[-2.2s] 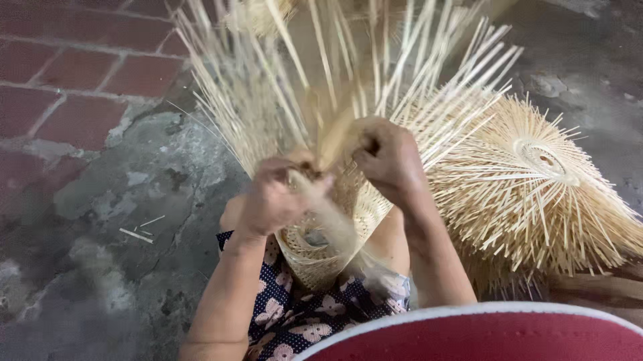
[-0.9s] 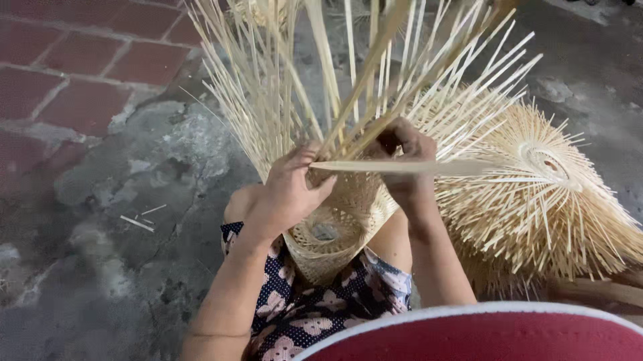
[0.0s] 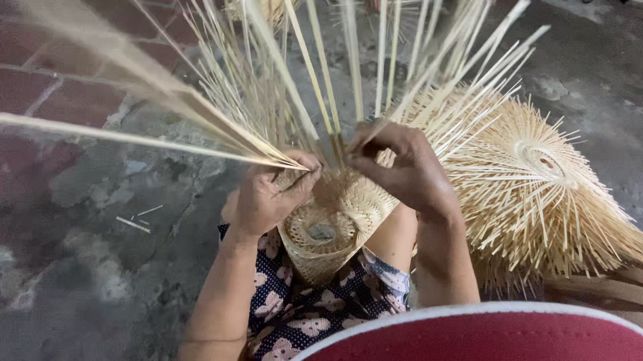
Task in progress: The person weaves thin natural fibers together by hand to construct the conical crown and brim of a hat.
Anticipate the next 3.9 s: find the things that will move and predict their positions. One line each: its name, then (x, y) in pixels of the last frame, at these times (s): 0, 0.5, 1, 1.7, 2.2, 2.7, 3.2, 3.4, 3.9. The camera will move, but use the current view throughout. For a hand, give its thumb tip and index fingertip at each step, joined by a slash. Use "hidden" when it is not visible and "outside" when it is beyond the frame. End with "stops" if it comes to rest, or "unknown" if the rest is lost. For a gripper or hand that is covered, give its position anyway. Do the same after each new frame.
left hand: (321, 186)/(315, 179) (329, 164)/(332, 153) (324, 183)/(321, 175) (315, 176)/(310, 169) (321, 167)/(319, 159) (317, 173)/(313, 163) (305, 169)/(289, 168) (329, 169)/(312, 152) (311, 179)/(310, 172)
right hand: (344, 158)/(344, 151) (386, 192)/(376, 184) (345, 129)/(361, 83) (336, 152)/(332, 141) (358, 173)/(353, 173) (350, 129)/(352, 106) (341, 132)/(340, 113) (350, 132)/(346, 92) (321, 157)/(326, 141)

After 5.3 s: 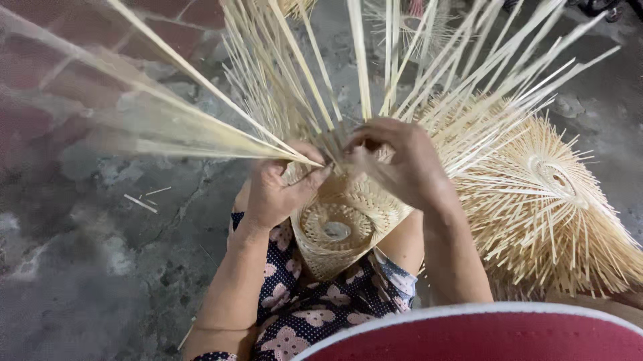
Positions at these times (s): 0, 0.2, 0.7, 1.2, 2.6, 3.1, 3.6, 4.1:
partly woven straw hat: (349, 189) (348, 192) (348, 191) (344, 190) (273, 205) (297, 185) (333, 181) (369, 181)
left hand: (323, 172)/(320, 163) (327, 185)/(327, 171) (343, 155)/(332, 140) (326, 178)/(323, 172) (233, 199)/(221, 190) (236, 162)/(232, 162) (298, 163)/(294, 154) (351, 149)/(346, 136)
right hand: (345, 153)/(345, 142) (330, 151)/(337, 145) (382, 174)/(375, 172) (342, 128)/(352, 108) (222, 184)/(207, 173) (289, 178)/(281, 170) (336, 168)/(319, 153) (372, 153)/(377, 127)

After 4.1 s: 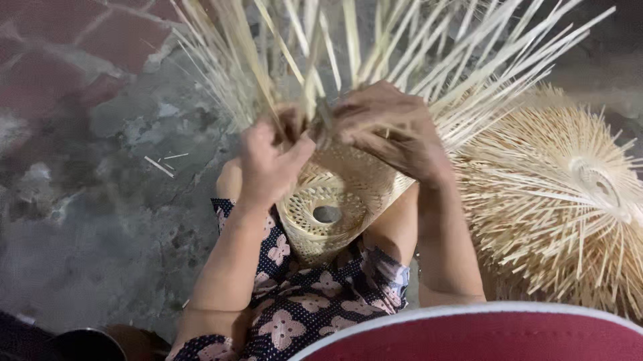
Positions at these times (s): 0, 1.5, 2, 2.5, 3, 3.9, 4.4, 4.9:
partly woven straw hat: (332, 172) (305, 200) (308, 202) (316, 194) (334, 205) stops
left hand: (309, 139)/(299, 127) (286, 158)/(277, 156) (297, 162)/(287, 164) (311, 163)/(294, 140) (354, 189)/(340, 153) (341, 177)/(333, 173) (359, 157)/(344, 147) (342, 190)/(337, 180)
right hand: (325, 142)/(323, 113) (341, 165)/(339, 143) (358, 153)/(348, 146) (361, 147)/(369, 125) (367, 138)/(366, 130) (351, 162)/(348, 157) (381, 193)/(374, 183) (360, 148)/(357, 138)

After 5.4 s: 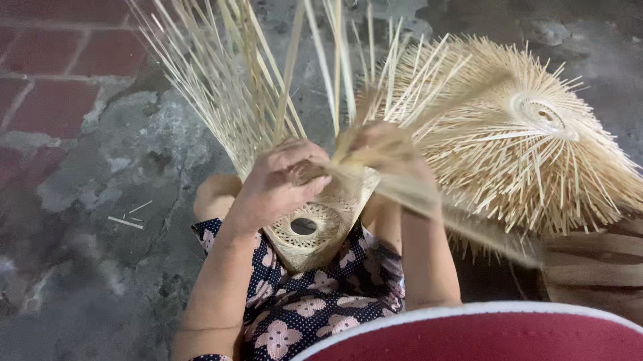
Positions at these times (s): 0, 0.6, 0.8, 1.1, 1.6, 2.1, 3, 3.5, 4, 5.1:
partly woven straw hat: (330, 191) (326, 190) (330, 190) (330, 189) (325, 186) (321, 191) (320, 186) (318, 188) (324, 182) (315, 185)
left hand: (339, 177)/(335, 171) (344, 163)/(338, 140) (335, 163)/(327, 153) (332, 170)/(331, 156) (318, 179)/(313, 166) (324, 176)/(315, 172) (311, 169)/(309, 158) (316, 175)/(312, 168) (315, 167)/(311, 168) (313, 152)/(295, 142)
right hand: (360, 170)/(359, 162) (361, 154)/(360, 147) (363, 153)/(361, 144) (353, 143)/(362, 132) (352, 132)/(367, 91) (320, 160)/(323, 156) (339, 143)/(339, 139) (353, 163)/(347, 155) (342, 134)/(346, 123) (339, 116)/(342, 100)

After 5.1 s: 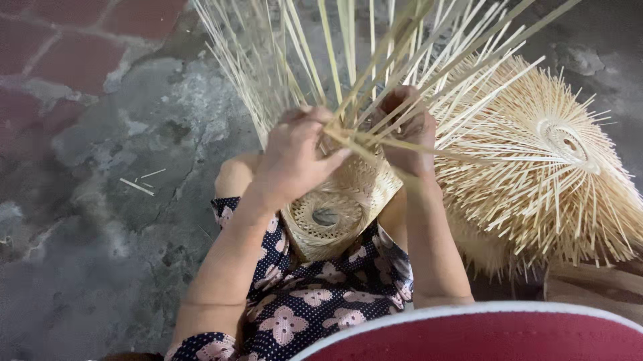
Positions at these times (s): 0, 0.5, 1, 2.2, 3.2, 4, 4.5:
left hand: (348, 146)/(332, 133) (341, 147)/(337, 138) (360, 141)/(359, 136) (303, 166)/(330, 159) (349, 152)/(343, 138) (336, 156)/(335, 146) (344, 155)/(338, 143)
right hand: (375, 114)/(381, 99) (348, 148)/(349, 133) (398, 178)/(393, 169) (344, 125)/(330, 127) (392, 178)/(382, 157) (389, 125)/(391, 119) (416, 109)/(428, 103)

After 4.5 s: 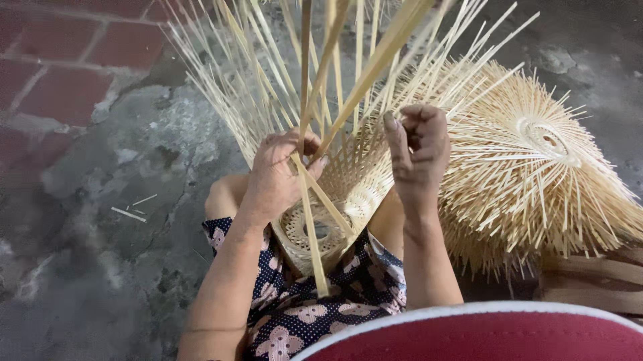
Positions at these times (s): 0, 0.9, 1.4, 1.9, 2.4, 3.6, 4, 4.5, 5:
partly woven straw hat: (334, 187) (337, 187) (324, 188) (317, 189) (310, 191) (322, 187) (318, 187) (319, 190) (327, 186)
left hand: (326, 165)/(319, 154) (344, 152)/(356, 137) (294, 163)/(307, 163) (314, 168)/(311, 165) (323, 137)/(320, 122) (326, 158)/(323, 137) (318, 155)/(316, 140) (317, 165)/(313, 158) (316, 161)/(311, 163)
right hand: (390, 117)/(402, 109) (366, 142)/(366, 123) (339, 130)/(342, 107) (309, 166)/(318, 144) (354, 185)/(346, 173) (325, 153)/(331, 142) (347, 151)/(349, 148) (309, 128)/(313, 120) (318, 136)/(321, 107)

